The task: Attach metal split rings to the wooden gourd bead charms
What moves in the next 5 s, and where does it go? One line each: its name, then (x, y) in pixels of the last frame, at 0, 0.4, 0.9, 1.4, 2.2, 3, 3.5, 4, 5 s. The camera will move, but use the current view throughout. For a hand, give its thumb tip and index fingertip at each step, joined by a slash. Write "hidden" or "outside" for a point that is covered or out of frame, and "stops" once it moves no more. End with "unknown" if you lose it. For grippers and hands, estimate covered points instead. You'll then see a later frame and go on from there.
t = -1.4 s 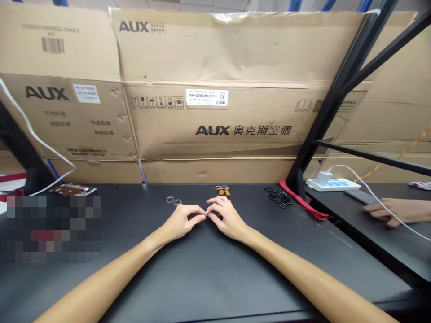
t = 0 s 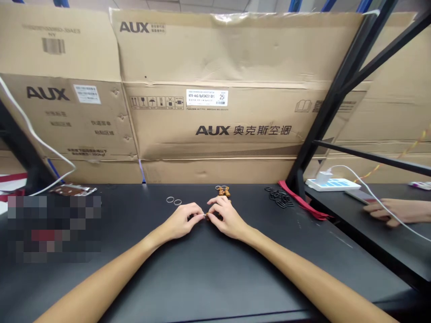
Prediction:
metal split ring: (204, 215) (203, 215) (203, 215) (203, 215) (203, 216) (203, 215) (187, 205) hidden hidden
metal split ring: (218, 188) (218, 188) (218, 188) (218, 188) (218, 188) (218, 188) (218, 188) (211, 196) (196, 215)
wooden gourd bead charm: (209, 214) (208, 215) (207, 215) (208, 215) (208, 217) (213, 213) (218, 210) (227, 202) (227, 202)
wooden gourd bead charm: (221, 192) (221, 192) (221, 192) (221, 192) (221, 192) (221, 192) (221, 192) (215, 199) (202, 217)
left hand: (204, 216)/(204, 221) (204, 217)/(203, 222) (205, 221)/(203, 223) (204, 218)/(202, 222) (203, 217)/(202, 223) (202, 219)/(202, 223) (185, 207)/(186, 207) (188, 209)/(190, 208) (197, 215)/(200, 213)
right hand: (210, 215)/(211, 218) (209, 216)/(209, 219) (209, 215)/(209, 219) (209, 215)/(209, 219) (209, 215)/(209, 219) (214, 211)/(215, 214) (220, 210)/(215, 210) (211, 201)/(215, 197) (203, 223)/(202, 225)

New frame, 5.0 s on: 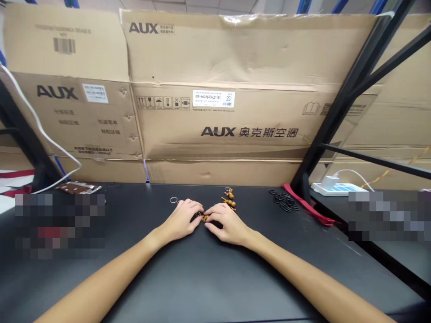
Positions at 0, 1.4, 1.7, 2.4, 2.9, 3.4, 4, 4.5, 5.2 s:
metal split ring: (201, 216) (206, 216) (206, 217) (207, 218) (207, 217) (207, 217) (208, 217) (207, 215) (195, 209)
wooden gourd bead charm: (207, 218) (212, 216) (213, 218) (212, 220) (212, 218) (212, 218) (213, 218) (214, 216) (223, 210)
left hand: (201, 216)/(205, 214) (205, 219)/(203, 222) (205, 216)/(205, 221) (206, 220)/(207, 225) (208, 221)/(208, 226) (208, 221)/(206, 226) (209, 223)/(207, 227) (207, 220)/(207, 226) (197, 212)/(196, 209)
right hand: (207, 224)/(207, 226) (210, 217)/(211, 219) (213, 216)/(214, 220) (211, 220)/(213, 224) (212, 219)/(213, 223) (211, 219)/(213, 223) (212, 218)/(214, 222) (213, 218)/(214, 222) (217, 210)/(216, 207)

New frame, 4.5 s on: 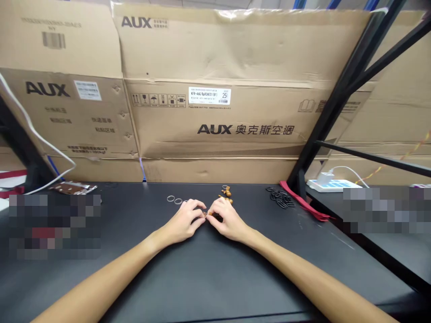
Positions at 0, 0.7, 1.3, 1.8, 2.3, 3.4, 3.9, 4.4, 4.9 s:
metal split ring: (203, 214) (191, 208) hidden hidden hidden hidden hidden hidden hidden
metal split ring: (224, 187) (224, 187) (224, 187) (224, 187) (198, 206) (202, 216) stops
wooden gourd bead charm: (210, 214) (219, 208) hidden hidden hidden hidden hidden hidden hidden
wooden gourd bead charm: (228, 192) (228, 192) (228, 192) (226, 190) (207, 206) (211, 214) stops
left hand: (204, 218)/(204, 224) (194, 210)/(193, 208) (190, 207)/(192, 202) (189, 208)/(192, 202) (197, 215)/(200, 203) (199, 216)/(200, 222) (203, 219)/(203, 223) stops
right hand: (209, 216)/(211, 220) (214, 208)/(212, 205) (227, 205)/(224, 207) (216, 200)/(222, 198) (208, 216)/(205, 216) (209, 218)/(207, 217) (210, 216)/(211, 220) stops

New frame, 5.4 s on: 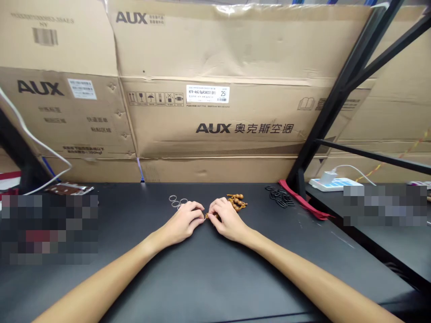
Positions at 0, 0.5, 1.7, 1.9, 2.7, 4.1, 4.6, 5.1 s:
metal split ring: (203, 216) (204, 215) (198, 214) (194, 212) (194, 209) hidden (166, 206) (166, 206)
wooden gourd bead charm: (209, 216) (210, 215) (213, 210) (216, 208) (220, 204) (219, 200) stops
left hand: (202, 219)/(203, 224) (203, 219)/(204, 224) (198, 216)/(197, 220) (195, 212)/(191, 214) (195, 212)/(199, 202) (179, 202)/(182, 200) (198, 224)/(200, 207) (199, 224)/(201, 208)
right hand: (210, 214)/(211, 218) (211, 213)/(212, 218) (213, 210)/(213, 212) (217, 205)/(215, 203) (213, 208)/(215, 196) (219, 201)/(215, 196) (205, 219)/(203, 202) (201, 231)/(200, 207)

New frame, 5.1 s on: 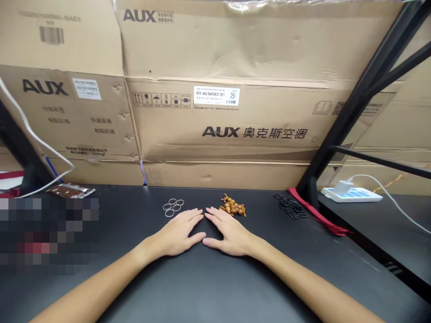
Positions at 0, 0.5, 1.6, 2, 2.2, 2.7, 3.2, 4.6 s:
metal split ring: (176, 207) (176, 207) (176, 207) (176, 207) (179, 210) (189, 215) (200, 222) (206, 224)
wooden gourd bead charm: (226, 209) (226, 209) (226, 209) (226, 209) (226, 209) (224, 210) (216, 219) (213, 224)
left hand: (204, 235)/(205, 216) (203, 235)/(204, 216) (200, 229)/(204, 220) (200, 228)/(203, 220) (196, 222)/(192, 213) (201, 229)/(207, 222) (200, 224)/(198, 228) (206, 225)/(207, 230)
right hand: (206, 242)/(204, 215) (207, 238)/(205, 214) (207, 242)/(206, 215) (207, 243)/(205, 217) (215, 219)/(213, 210) (225, 212)/(223, 214) (216, 219)/(215, 223) (213, 222)/(213, 227)

